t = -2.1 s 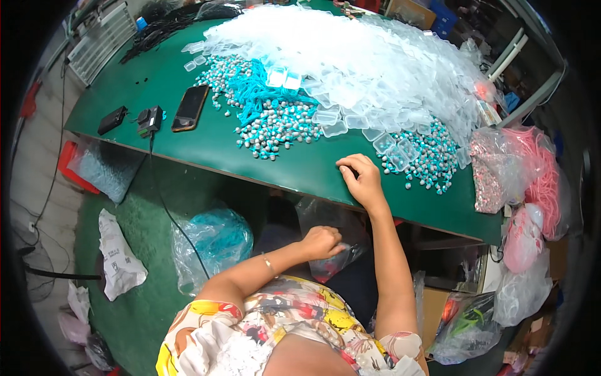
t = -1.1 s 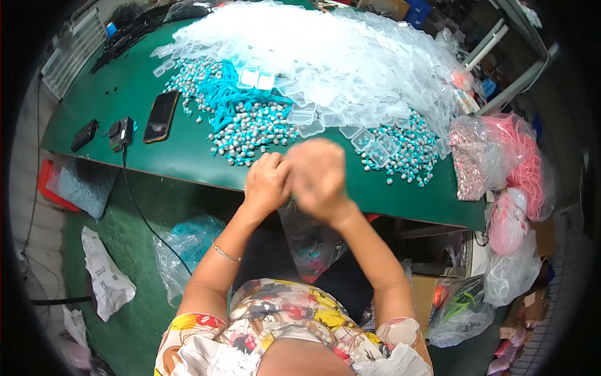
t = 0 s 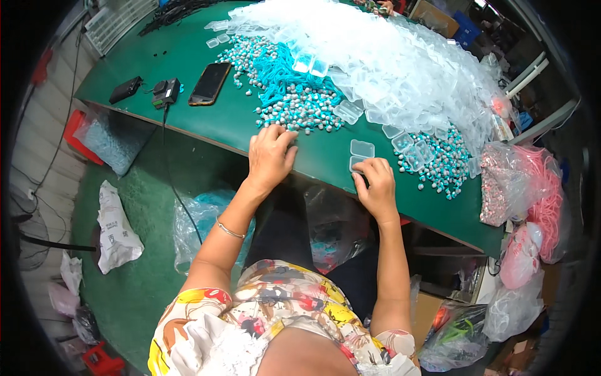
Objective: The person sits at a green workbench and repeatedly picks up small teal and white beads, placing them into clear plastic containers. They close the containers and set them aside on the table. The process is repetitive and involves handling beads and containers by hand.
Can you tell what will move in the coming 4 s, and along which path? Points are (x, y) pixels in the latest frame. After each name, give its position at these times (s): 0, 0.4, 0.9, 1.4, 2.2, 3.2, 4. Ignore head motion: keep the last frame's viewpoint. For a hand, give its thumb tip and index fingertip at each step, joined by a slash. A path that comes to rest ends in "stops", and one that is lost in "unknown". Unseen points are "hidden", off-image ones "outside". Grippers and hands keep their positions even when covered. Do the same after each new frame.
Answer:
left hand: (294, 148)/(294, 136) (290, 144)/(294, 138) (289, 140)/(290, 136) (293, 140)/(294, 137) (354, 167)/(357, 161) (342, 168)/(344, 151) (310, 243)/(318, 242)
right hand: (355, 175)/(357, 169) (354, 175)/(356, 171) (420, 181)/(423, 177) (401, 184)/(404, 181) (367, 171)/(367, 169) (381, 164)/(382, 161) (347, 264)/(358, 257)

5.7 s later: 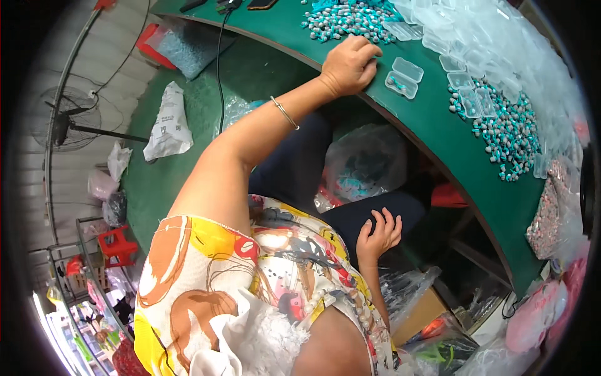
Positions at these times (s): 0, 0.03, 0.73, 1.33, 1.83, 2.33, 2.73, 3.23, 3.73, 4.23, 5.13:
clear hinged plastic container: (405, 78) (405, 78) (405, 78) (405, 78) (405, 78) (407, 82) (401, 84) (404, 87) (401, 87) (402, 91) (400, 92)
small teal cord bundle: hidden hidden hidden outside (415, 10) (409, 90) (400, 92) (405, 94) (401, 94) (402, 95) hidden
left hand: (374, 61)/(379, 54) (374, 62)/(380, 55) (386, 75)/(387, 68) (390, 82)/(391, 77) (388, 79)/(388, 73) (400, 104)/(409, 79) (396, 107)/(403, 82) (396, 108)/(404, 84) (396, 101)/(407, 52) (393, 106)/(406, 74) (395, 98)/(399, 80)
right hand: (369, 222)/(374, 213) (369, 220)/(374, 212) (397, 99)/(390, 89) (374, 3)/outside (408, 17)/(410, 13) (420, 99)/(424, 90) (408, 96)/(409, 87) (425, 92)/(426, 85) (420, 89)/(425, 78) (418, 113)/(417, 100) (407, 103)/(413, 88)

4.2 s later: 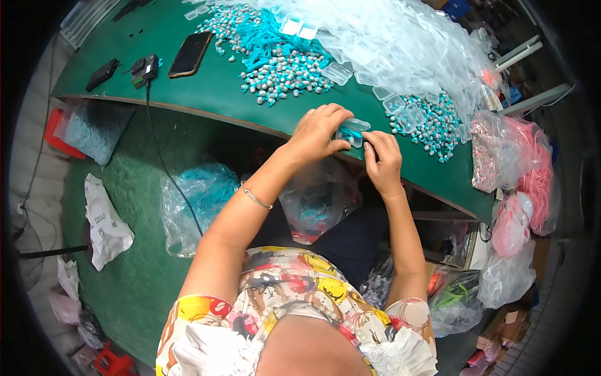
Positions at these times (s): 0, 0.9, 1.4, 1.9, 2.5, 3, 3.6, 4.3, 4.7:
clear hinged plastic container: (353, 133) (353, 135) (352, 146) hidden hidden hidden hidden hidden hidden
clear hinged plastic container: (337, 72) (337, 72) (337, 72) (363, 103) (357, 122) (357, 122) (357, 122) (351, 119) (335, 116)
left hand: (346, 146)/(351, 115) (348, 140)/(349, 123) (347, 153)/(343, 142) (344, 184)/(349, 175) (324, 114)/(326, 112) (328, 116)/(330, 112) (346, 126)/(350, 122) (345, 136)/(348, 116) (333, 136)/(332, 115)
right hand: (368, 145)/(366, 136) (357, 139)/(359, 126) (349, 101)/(350, 96) (366, 119)/(370, 112) (402, 137)/(404, 133) (388, 130)/(394, 126) (373, 134)/(377, 127) (365, 127)/(358, 120) (323, 68)/(320, 60)

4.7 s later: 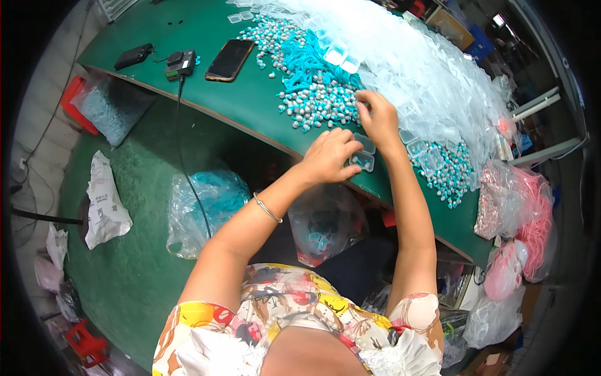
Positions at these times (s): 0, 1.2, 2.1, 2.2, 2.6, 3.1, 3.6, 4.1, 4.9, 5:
clear hinged plastic container: (363, 153) (363, 154) (361, 155) (361, 155) (363, 156) (364, 157) (366, 164) (362, 166) hidden hidden
small teal cord bundle: hidden (382, 150) (360, 158) (358, 158) (363, 160) (363, 162) (366, 165) hidden hidden hidden
left hand: (357, 170)/(359, 150) (354, 170)/(358, 150) (356, 173)/(357, 151) (355, 173)/(357, 151) (355, 173)/(356, 152) (355, 173)/(357, 152) (360, 169)/(364, 150) (360, 161)/(351, 158) (364, 188)/(365, 183) (354, 159)/(357, 153)
right hand: (359, 103)/(358, 95) (389, 155)/(389, 147) (371, 160)/(371, 155) (371, 162)/(369, 157) (381, 154)/(380, 144) (376, 152)/(378, 142) (370, 170)/(374, 157) (366, 163)/(365, 159) (402, 131)/(405, 124) (407, 127)/(409, 121)

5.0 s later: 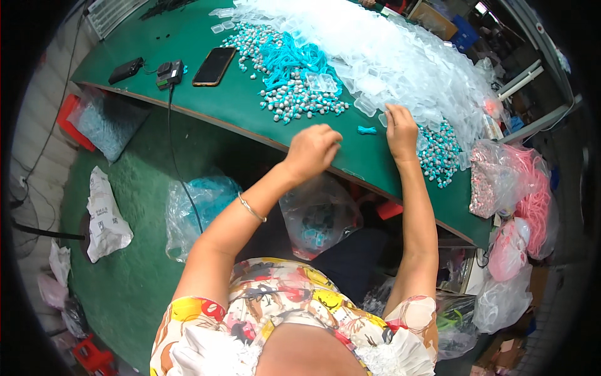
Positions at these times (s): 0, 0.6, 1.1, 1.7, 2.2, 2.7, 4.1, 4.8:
clear hinged plastic container: hidden (361, 150) (358, 150) (358, 150) (360, 149) (359, 151) (360, 158) (357, 213)
small teal cord bundle: (367, 130) (367, 130) (367, 130) (367, 130) (367, 130) (365, 134) (360, 157) hidden
left hand: (336, 146)/(337, 140) (335, 113)/(336, 108) (331, 130)/(332, 126) (343, 141)/(345, 136) (349, 160)/(348, 151) (348, 166)/(351, 145) (353, 162)/(355, 145) (353, 214)/(347, 206)
right hand: (386, 111)/(387, 105) (374, 135)/(369, 136) (400, 149)/(402, 146) (373, 164)/(374, 159) (364, 164)/(363, 159) (372, 135)/(371, 129) (363, 163)/(366, 150) (357, 113)/(362, 107)

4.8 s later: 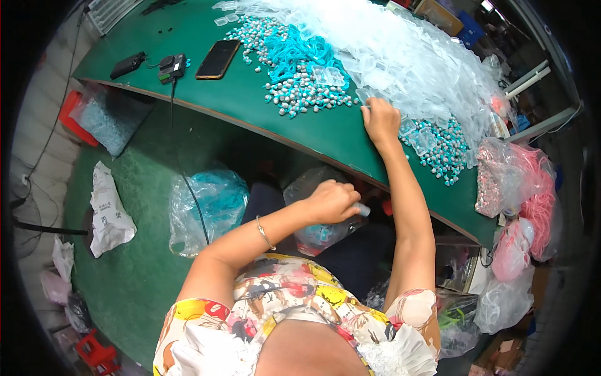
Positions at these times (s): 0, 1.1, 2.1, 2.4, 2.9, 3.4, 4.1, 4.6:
clear hinged plastic container: (367, 97) (364, 142) (356, 140) (350, 137) stops
small teal cord bundle: hidden hidden hidden (351, 83) (366, 110) (347, 141) (352, 143) (352, 145)
left hand: (358, 210)/(352, 201) (326, 122)/(330, 118) (352, 158)/(354, 136) (346, 156)/(345, 133) (346, 157)/(347, 134) (344, 157)/(343, 134) (345, 156)/(350, 136) (343, 158)/(348, 140)
right hand: (363, 107)/(367, 101) (402, 156)/(406, 152) (367, 142)/(367, 136) (350, 90)/(353, 84) (373, 116)/(372, 109) (359, 142)/(356, 138) stops

